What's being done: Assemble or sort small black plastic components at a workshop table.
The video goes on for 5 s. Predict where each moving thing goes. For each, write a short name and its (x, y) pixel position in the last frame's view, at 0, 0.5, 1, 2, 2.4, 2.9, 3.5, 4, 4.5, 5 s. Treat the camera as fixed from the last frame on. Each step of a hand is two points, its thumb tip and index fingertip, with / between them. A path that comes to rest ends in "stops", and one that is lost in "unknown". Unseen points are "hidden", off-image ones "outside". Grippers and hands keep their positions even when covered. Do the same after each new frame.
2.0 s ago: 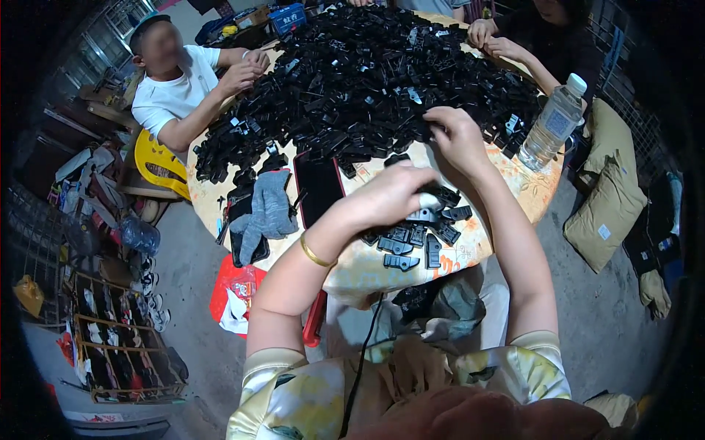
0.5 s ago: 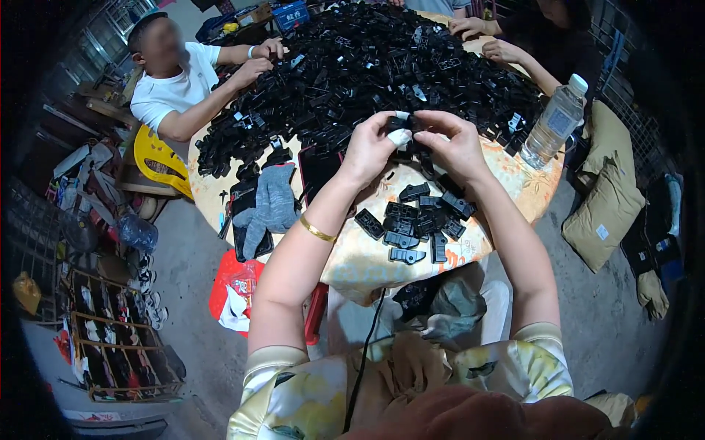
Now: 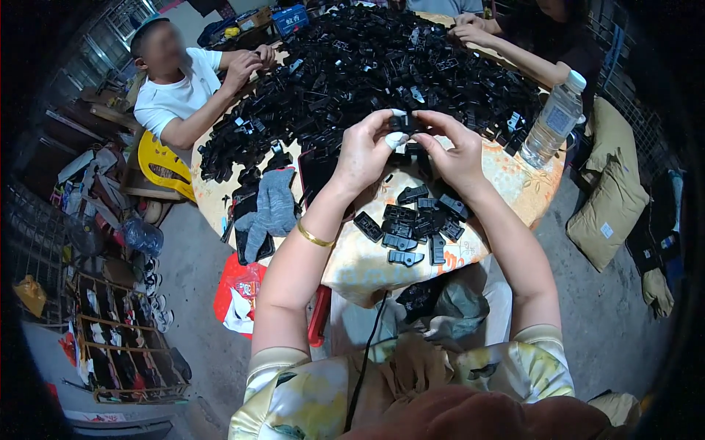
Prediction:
small black plastic component: (404, 123) (404, 126) (419, 186) hidden hidden hidden hidden hidden hidden hidden
small black plastic component: hidden hidden hidden hidden hidden hidden hidden (360, 128) (406, 131) (405, 122)
left hand: (401, 137)/(400, 115) (412, 132)/(410, 111) (420, 192)/(426, 179) (396, 131)/(409, 127) (401, 140)/(404, 136) (408, 152)/(405, 130) (399, 158)/(401, 145) (364, 137)/(355, 127) (392, 124)/(402, 121) (404, 132)/(403, 117)
right hand: (419, 137)/(420, 110) (415, 138)/(419, 106) (443, 127)/(447, 124) (416, 156)/(411, 136) (416, 158)/(413, 139) (420, 143)/(416, 123) (424, 153)/(426, 139) (416, 137)/(414, 121) (415, 140)/(414, 121) (418, 134)/(422, 122)

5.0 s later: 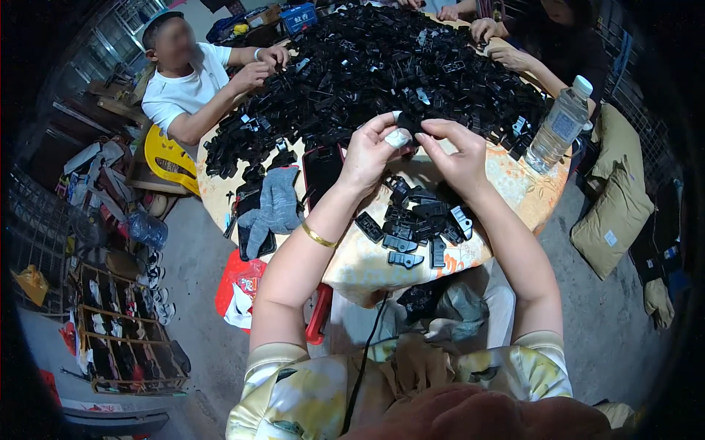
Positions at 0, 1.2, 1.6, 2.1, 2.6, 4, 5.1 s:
small black plastic component: (409, 123) (394, 178) hidden hidden hidden hidden hidden
small black plastic component: hidden hidden (401, 145) (394, 149) (428, 194) hidden hidden
left hand: (407, 134)/(407, 118) (384, 182)/(398, 167) (390, 138)/(401, 141) (406, 154)/(414, 148) (429, 203)/(438, 189) (389, 146)/(390, 133) (416, 135)/(411, 114)
right hand: (421, 136)/(425, 123) (415, 152)/(413, 135) (419, 152)/(410, 131) (415, 163)/(406, 144) (466, 120)/(471, 109) (430, 128)/(426, 116) (429, 126)/(425, 120)

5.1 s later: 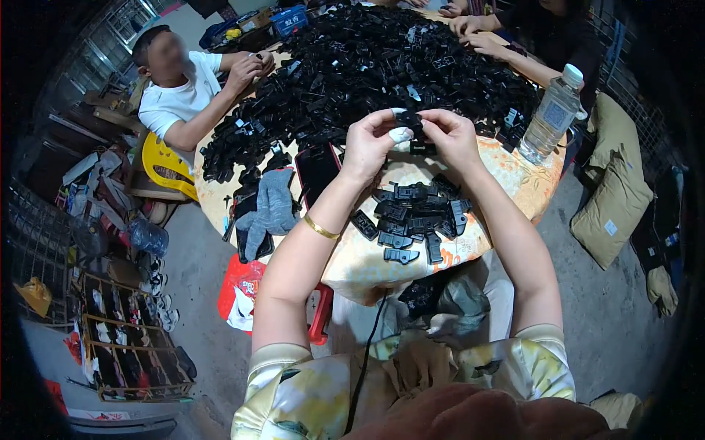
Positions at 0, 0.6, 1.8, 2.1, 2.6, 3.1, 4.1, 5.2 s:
small black plastic component: (409, 121) (407, 150) hidden hidden hidden hidden hidden hidden
small black plastic component: hidden hidden (396, 123) (396, 123) (398, 122) (399, 119) (397, 178) hidden
left hand: (408, 132)/(402, 111) (410, 162)/(415, 138) (398, 135)/(391, 120) (401, 141)/(391, 128) (404, 137)/(394, 122) (409, 135)/(400, 114) (379, 142)/(378, 128) (406, 127)/(402, 109)
right hand: (421, 122)/(416, 117) (421, 141)/(419, 125) (417, 140)/(407, 126) (416, 138)/(410, 128) (415, 132)/(415, 114) (415, 135)/(414, 116) (422, 152)/(418, 139) (413, 132)/(417, 108)

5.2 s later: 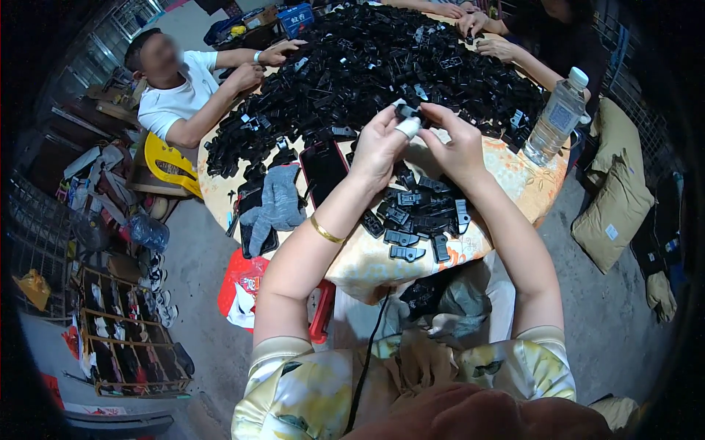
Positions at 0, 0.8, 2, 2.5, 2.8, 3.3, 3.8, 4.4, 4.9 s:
small black plastic component: hidden (378, 146) (411, 129) (417, 128) (420, 124) (423, 124) (416, 130) (404, 131) hidden
left hand: (412, 125)/(409, 107) (369, 158)/(370, 134) (400, 132)/(397, 115) (403, 128)/(408, 111) (404, 127)/(410, 111) (409, 140)/(413, 115) (416, 146)/(411, 121) (403, 143)/(406, 130) (390, 138)/(390, 126)
right hand: (419, 130)/(423, 107) (410, 159)/(413, 142) (416, 139)/(420, 101) (412, 144)/(422, 100) (413, 140)/(428, 93) (414, 140)/(422, 102) (414, 144)/(417, 117) (423, 127)/(418, 121) (406, 144)/(399, 133)

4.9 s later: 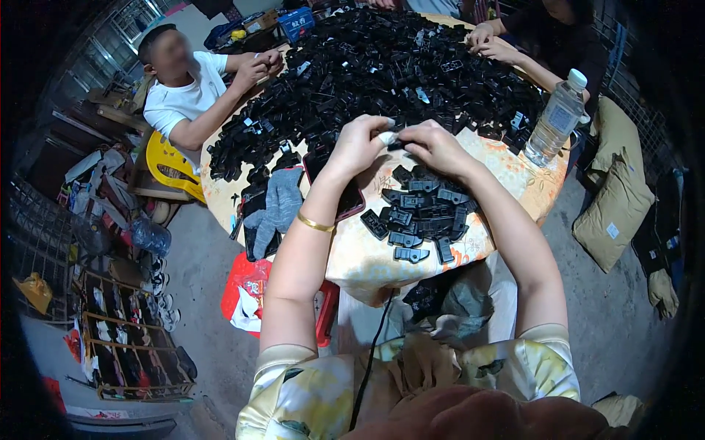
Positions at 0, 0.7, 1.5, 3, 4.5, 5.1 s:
small black plastic component: hidden (386, 126) (393, 131) (399, 138) hidden hidden
left hand: (395, 141)/(394, 130) (379, 127)/(386, 117) (377, 125)/(389, 128) (385, 124)/(400, 130) (377, 139)/(361, 131) (382, 125)/(395, 135)
right hand: (410, 148)/(404, 137) (415, 141)/(420, 136) (411, 135)/(406, 119) (414, 139)/(407, 113) (430, 124)/(429, 108) (418, 138)/(411, 130)

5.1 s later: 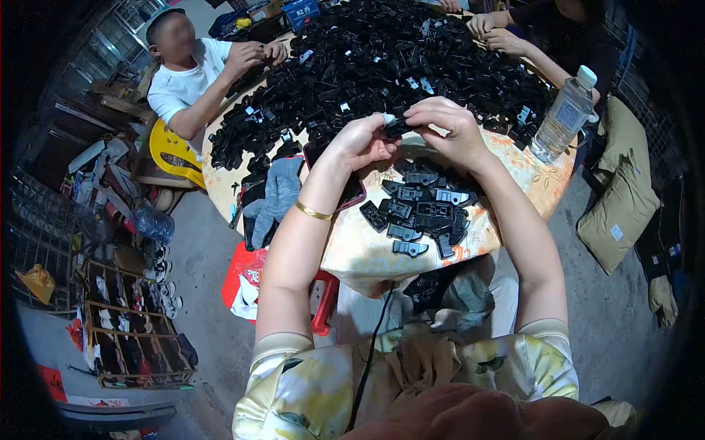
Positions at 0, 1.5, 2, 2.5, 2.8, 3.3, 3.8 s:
bunch of black plastic components: (423, 211) (445, 244) (464, 282) hidden hidden hidden hidden
small handful of black plastic components: hidden (440, 202) (440, 202) (426, 187) (407, 208) (441, 285) hidden
left hand: (382, 116)/(396, 126) (445, 240)/(434, 204) (446, 313)/(458, 295) (419, 288)/(426, 277) (354, 243)/(354, 231) (373, 272)/(376, 263) (377, 193)/(376, 173)
right hand: (419, 130)/(412, 121) (447, 274)/(460, 225) (476, 309)/(478, 296) (423, 197)/(422, 156) (408, 214)/(404, 194) (451, 297)/(444, 287) (484, 229)/(483, 216)

